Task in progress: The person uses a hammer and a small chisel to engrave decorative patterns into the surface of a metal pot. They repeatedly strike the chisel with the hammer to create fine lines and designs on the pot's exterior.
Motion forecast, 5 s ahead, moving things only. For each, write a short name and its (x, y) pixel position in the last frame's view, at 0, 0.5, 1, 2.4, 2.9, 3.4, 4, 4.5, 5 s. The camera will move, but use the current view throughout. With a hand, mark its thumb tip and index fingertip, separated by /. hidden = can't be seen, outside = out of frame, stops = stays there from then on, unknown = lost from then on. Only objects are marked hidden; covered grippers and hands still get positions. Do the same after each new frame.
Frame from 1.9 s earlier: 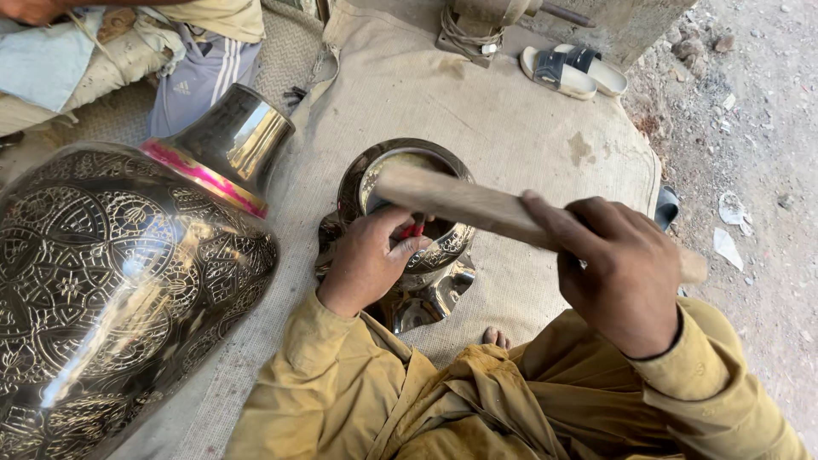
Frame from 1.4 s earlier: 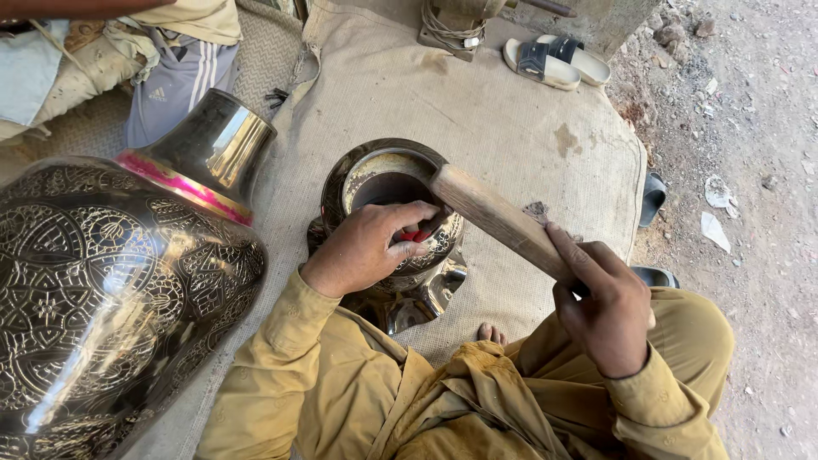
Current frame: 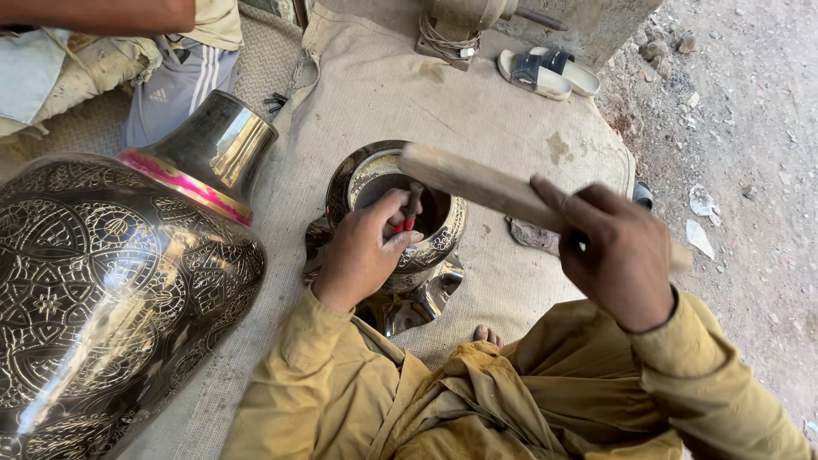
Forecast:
wooden stick mallet: (543, 207) (484, 185) (455, 220) (504, 196) (513, 194) (547, 247) (537, 264) (659, 225) (608, 224)
small chisel with red band: (410, 215) (383, 225) (376, 253) (372, 231) (378, 226) (431, 228) (429, 230) hidden hidden
left hand: (420, 238)/(413, 204) (406, 232)/(389, 221) (395, 244)/(373, 238) (394, 234)/(376, 222) (399, 231)/(382, 216) (430, 245)/(445, 214) (426, 249)/(445, 220) (491, 430)/(514, 416) outside
right hand: (565, 231)/(538, 185) (505, 203)/(459, 163) (480, 230)/(415, 198) (504, 200)/(457, 168) (515, 199)/(472, 169) (556, 288)/(557, 235) (544, 303)/(559, 258) (674, 293)/(696, 248) (627, 285)/(641, 247)

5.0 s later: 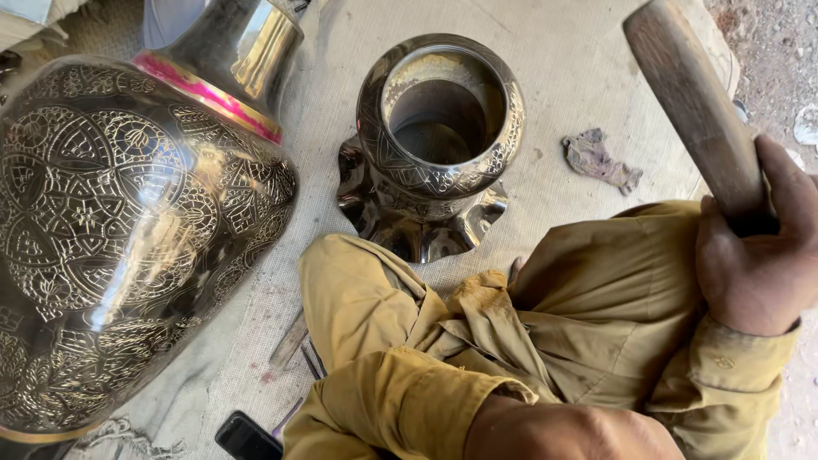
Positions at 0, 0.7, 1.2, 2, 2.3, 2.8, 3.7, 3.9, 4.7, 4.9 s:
wooden stick mallet: (716, 141) (688, 176) (739, 217) (640, 53) (521, 107) (577, 97) (603, 60) (599, 78) (559, 54) (526, 92)
small chisel with red band: hidden hidden (462, 305) (395, 151) (425, 149) (447, 146) (467, 139) (461, 137) (411, 147) (401, 158)
left hand: outside outside (518, 321)/(473, 276) (425, 163)/(400, 147) (441, 165)/(428, 135) (459, 166)/(454, 127) (462, 163)/(481, 117) (462, 160)/(469, 112) (434, 151)/(413, 144) (427, 154)/(406, 158)
right hand: (724, 221)/(759, 173) (710, 253)/(763, 202) (767, 292)/outside (642, 155)/(653, 89) (576, 150)/(549, 77) (607, 111)/(566, 69) (616, 105)/(622, 19) (623, 101)/(620, 31) (591, 54)/(500, 33) (530, 95)/(424, 74)

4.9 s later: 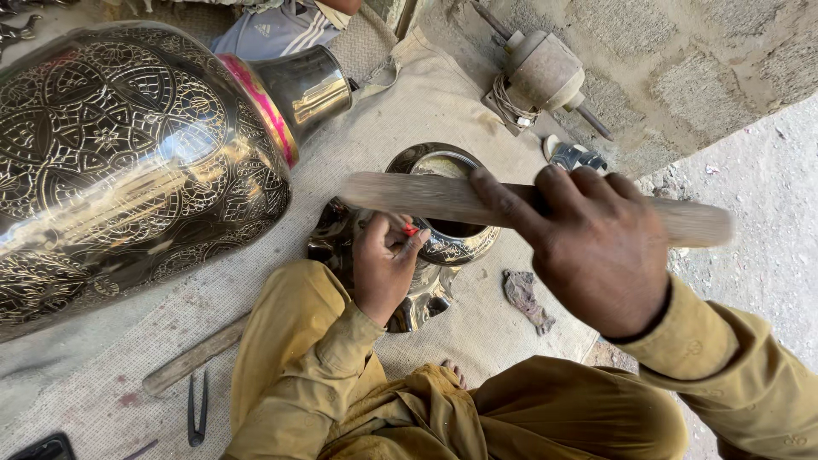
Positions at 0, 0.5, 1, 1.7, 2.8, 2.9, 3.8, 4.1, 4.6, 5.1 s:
wooden stick mallet: (537, 208) (492, 240) (503, 213) (544, 183) (544, 238) (558, 248) (575, 208) (569, 201) (510, 191) (498, 188)
small chisel with red band: (405, 226) (406, 227) (407, 228) (426, 207) (453, 223) (460, 233) (458, 212) (436, 204) (406, 223) (410, 220)
left hand: (427, 232)/(409, 228) (415, 243)/(397, 239) (426, 232)/(410, 224) (440, 224)/(432, 200) (443, 244)/(462, 215) (452, 244)/(476, 221) (451, 236)/(462, 204) (445, 224)/(438, 205) (427, 227)/(409, 224) (431, 222)/(414, 221)
right hand: (536, 212)/(481, 172) (477, 249)/(422, 212) (507, 220)/(469, 173) (567, 213)/(551, 159) (565, 275)/(563, 225) (561, 274)/(581, 227) (571, 246)/(592, 193) (588, 215)/(552, 173) (494, 202)/(453, 163) (490, 195)/(450, 154)

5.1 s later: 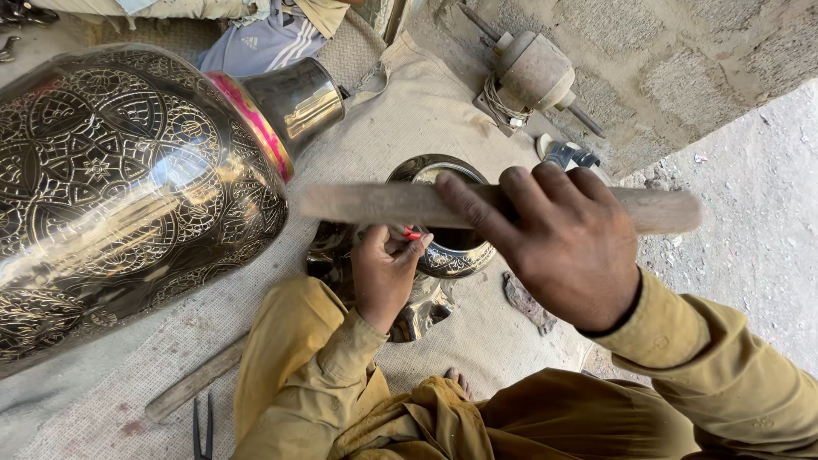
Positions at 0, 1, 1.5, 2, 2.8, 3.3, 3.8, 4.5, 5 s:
wooden stick mallet: (498, 207) (542, 187) (544, 226) (556, 262) (565, 196) (508, 172) (548, 167) (551, 176) (583, 183)
small chisel with red band: (408, 234) (420, 213) (455, 222) (469, 246) (436, 212) (397, 221) (358, 196) (372, 133) (469, 171)
small engraved metal pot with fluted flare: (422, 245) (422, 245) (422, 245) (422, 245) (422, 245) (422, 245) (422, 245) (419, 232) (472, 236)
left hand: (429, 235)/(412, 235) (437, 229)/(424, 208) (447, 244)/(466, 213) (450, 262)/(482, 241) (441, 233)/(437, 213) (419, 230)/(402, 225) (385, 204)/(369, 196) (382, 139)/(383, 147) (472, 176)/(463, 161)
right hand: (491, 214)/(448, 174) (549, 194)/(517, 166) (571, 262)/(561, 211) (559, 286)/(577, 241) (587, 220)/(560, 168) (510, 177)/(485, 123) (551, 178)/(534, 137) (504, 195)/(517, 185) (545, 193)/(561, 190)

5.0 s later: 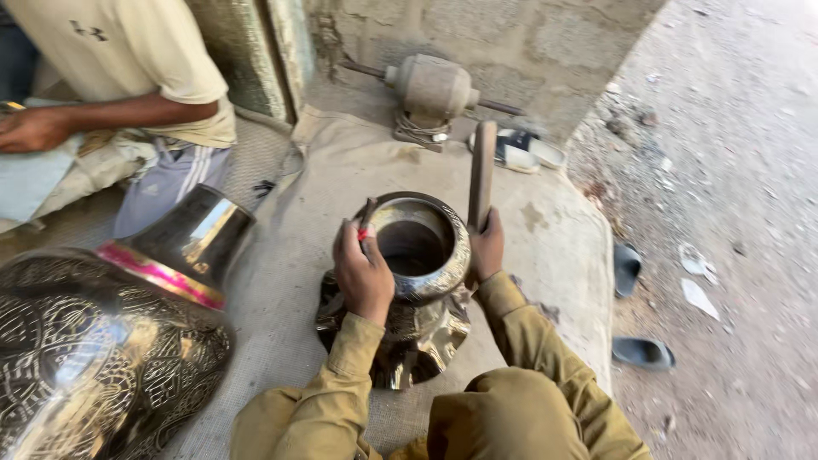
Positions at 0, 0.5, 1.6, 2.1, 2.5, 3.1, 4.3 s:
wooden stick mallet: (482, 185) (501, 303) (465, 302) (489, 306) (492, 311) (456, 255) (482, 300)
small chisel with red band: (366, 225) (322, 280) (279, 339) (275, 347) (264, 353) (347, 303) (377, 326)
small engraved metal pot with fluted flare: (403, 281) (407, 281) (354, 318) (343, 329) stops
left hand: (369, 229)/(357, 218) (330, 278)/(334, 280) (286, 322)/(286, 331) (283, 331)/(281, 329) (296, 357)/(276, 339) (364, 324)/(353, 286) (380, 349)/(403, 312)
right hand: (456, 208)/(470, 198) (492, 311)/(508, 298) (436, 253)/(401, 241) (465, 325)/(487, 292) (482, 313)/(498, 305) (464, 297)/(471, 265) (498, 319)/(502, 297)

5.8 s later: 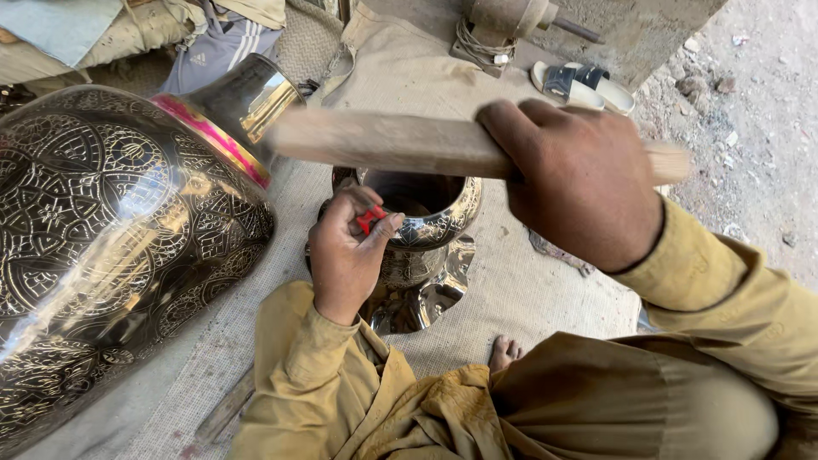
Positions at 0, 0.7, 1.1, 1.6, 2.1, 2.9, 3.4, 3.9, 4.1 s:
wooden stick mallet: (479, 148) (515, 157) (513, 179) (574, 188) (524, 147) (512, 127) (524, 175) (505, 205) (518, 195)
small chisel with red band: (367, 215) (376, 202) (422, 199) (435, 215) (395, 192) (396, 201) (379, 218) (368, 253) (382, 236)
left hand: (401, 216)/(379, 208) (407, 216)/(387, 192) (435, 224)/(442, 183) (438, 233)/(461, 197) (417, 217)/(403, 187) (421, 219)/(403, 199) (412, 220)/(384, 217) (400, 232)/(373, 220) (408, 229)/(384, 221)
right hand: (516, 154)/(502, 136) (526, 153)/(517, 145) (537, 208)/(544, 186) (534, 224)/(552, 214) (530, 192)/(546, 173) (561, 154)/(544, 131) (518, 165)/(525, 156) (473, 180)/(484, 146) (492, 176)/(509, 162)

